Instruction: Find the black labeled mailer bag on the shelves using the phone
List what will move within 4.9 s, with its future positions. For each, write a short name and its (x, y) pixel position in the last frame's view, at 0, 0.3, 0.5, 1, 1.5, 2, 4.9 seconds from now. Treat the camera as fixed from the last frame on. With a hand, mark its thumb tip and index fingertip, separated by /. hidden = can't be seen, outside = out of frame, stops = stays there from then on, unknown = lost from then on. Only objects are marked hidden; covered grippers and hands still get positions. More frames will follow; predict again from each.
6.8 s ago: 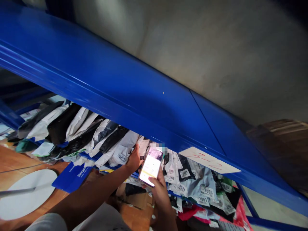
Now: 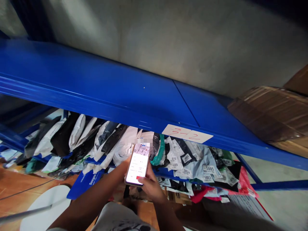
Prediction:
smartphone: (138, 164) (154, 164) (163, 165) (158, 164) (157, 165) (164, 169) hidden
right hand: (137, 179)/(139, 155) (152, 175)/(158, 157) (159, 174)/(167, 157) (154, 175)/(161, 156) (153, 176)/(163, 158) (161, 181)/(170, 161) unknown

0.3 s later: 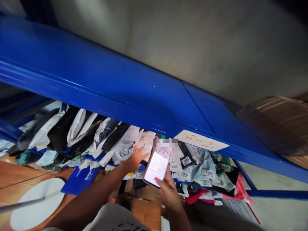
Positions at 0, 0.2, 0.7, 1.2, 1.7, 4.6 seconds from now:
smartphone: (157, 166) (165, 169) (161, 167) (159, 168) (166, 172) hidden
right hand: (155, 178)/(160, 159) (162, 178)/(169, 160) (157, 179)/(164, 159) (156, 180)/(165, 160) (164, 186)/(172, 164) unknown

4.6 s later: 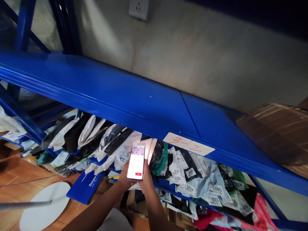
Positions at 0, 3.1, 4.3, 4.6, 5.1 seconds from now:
smartphone: hidden (149, 174) (135, 179) (121, 163) (119, 153)
light gray mailer bag: (125, 150) (125, 150) (135, 147) stops
black labeled mailer bag: (117, 141) (117, 141) (124, 138) (121, 137) (120, 135)

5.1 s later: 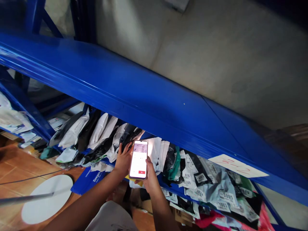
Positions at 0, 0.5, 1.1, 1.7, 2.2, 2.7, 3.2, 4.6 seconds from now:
smartphone: (139, 159) (138, 160) (141, 167) (164, 183) (159, 181) (154, 181) (129, 162) (128, 163)
light gray mailer bag: (154, 151) (154, 151) (154, 151) (154, 151) (154, 151) (140, 155) (143, 149) (143, 149)
left hand: (135, 159)/(140, 148) (136, 159)/(140, 147) (136, 157)/(140, 152) (131, 156)/(136, 155) (130, 156)/(135, 145) (133, 160)/(132, 156) (128, 154)/(132, 147) (127, 154)/(132, 147)
right hand: (144, 159)/(141, 154) (144, 158)/(141, 153) (141, 182)/(144, 158) (161, 194)/(167, 173) (157, 193)/(164, 172) (156, 192)/(157, 170) (133, 162)/(134, 156) (124, 178)/(134, 157)

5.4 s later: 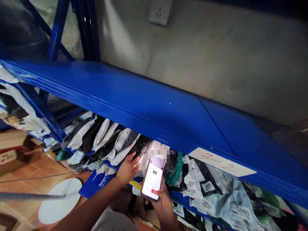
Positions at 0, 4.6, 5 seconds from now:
smartphone: (153, 178) (127, 153) (131, 155)
black labeled mailer bag: (139, 148) (122, 141) (120, 137)
white and dark gray mailer bag: (123, 145) (128, 147) (133, 145)
left hand: (134, 161)/(138, 155) (126, 159)/(131, 152) (124, 157)/(130, 153)
right hand: (155, 189)/(156, 168) (117, 161)/(134, 149) (128, 160)/(139, 151)

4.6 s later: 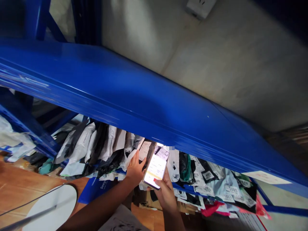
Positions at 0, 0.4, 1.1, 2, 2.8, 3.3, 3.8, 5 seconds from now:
smartphone: (156, 166) (161, 167) (159, 171) (139, 161) (138, 161) (135, 159) (135, 159) (131, 157)
black labeled mailer bag: (150, 154) (152, 152) (156, 157) stops
white and dark gray mailer bag: (136, 149) (141, 147) (138, 158) (144, 143) (144, 142) (145, 144) stops
left hand: (144, 166)/(146, 158) (144, 165)/(148, 159) (144, 147)/(147, 144) (135, 155)/(139, 147) (135, 156)/(138, 146) (133, 156)/(137, 147) (133, 156)/(137, 147) (133, 151)/(134, 147)
right hand: (154, 179)/(159, 158) (165, 176)/(164, 160) (162, 181)/(161, 162) (145, 163)/(139, 158) (144, 161)/(138, 157) (141, 157)/(135, 155) (141, 157)/(135, 154) (135, 155)/(131, 154)

